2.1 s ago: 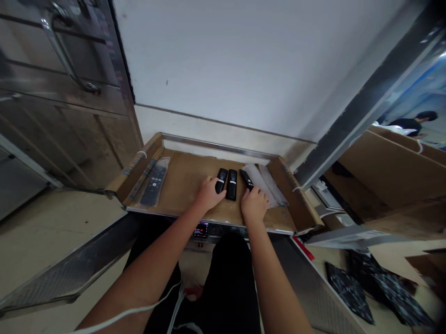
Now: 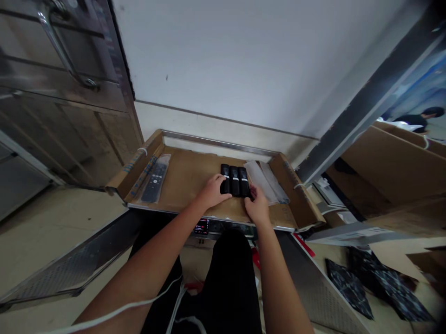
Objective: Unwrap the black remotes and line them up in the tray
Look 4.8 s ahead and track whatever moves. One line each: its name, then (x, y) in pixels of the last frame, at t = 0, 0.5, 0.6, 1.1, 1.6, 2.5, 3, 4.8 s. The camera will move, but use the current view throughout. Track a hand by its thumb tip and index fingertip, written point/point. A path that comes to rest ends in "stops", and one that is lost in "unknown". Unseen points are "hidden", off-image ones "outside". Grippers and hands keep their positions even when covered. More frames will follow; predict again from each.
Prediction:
black remote with white buttons: (155, 182) (157, 179) (156, 179) (203, 197) (205, 193) (205, 169) (190, 166) (192, 165)
clear plastic sleeve: (156, 178) (159, 173) (159, 173) (200, 192) (200, 190) (212, 161) (243, 143) (270, 179)
left hand: (231, 195)/(229, 180) (170, 174)/(165, 166) (166, 176)/(162, 168) (203, 176)/(197, 181) (198, 173)/(197, 180) (191, 173)/(196, 174) (178, 168)/(181, 169) (179, 168)/(180, 169)
right hand: (247, 198)/(248, 185) (251, 195)/(252, 188) (252, 195)/(252, 188) (212, 221)/(213, 212) (222, 204)/(222, 212) (229, 140)/(235, 150) (288, 126)/(285, 132) (244, 170)/(245, 168)

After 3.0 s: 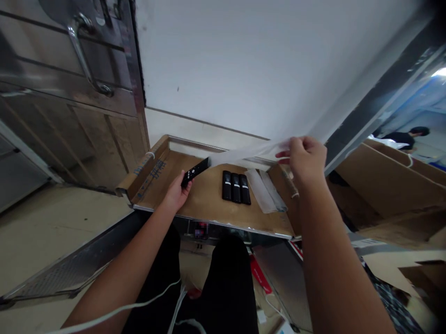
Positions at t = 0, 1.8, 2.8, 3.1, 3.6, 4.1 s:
black remote with white buttons: (195, 172) (197, 171) (218, 182) stops
clear plastic sleeve: (247, 153) (270, 188) stops
left hand: (184, 173)/(186, 174) (185, 173)/(186, 174) (199, 178)/(196, 174) (199, 179)/(197, 175) (200, 180)/(199, 177) (200, 180)/(200, 179)
right hand: (289, 141)/(287, 146) (246, 178)/(247, 176) (215, 188)/(220, 184) (215, 186)/(223, 178) (211, 189)/(221, 179) (215, 186)/(220, 187)

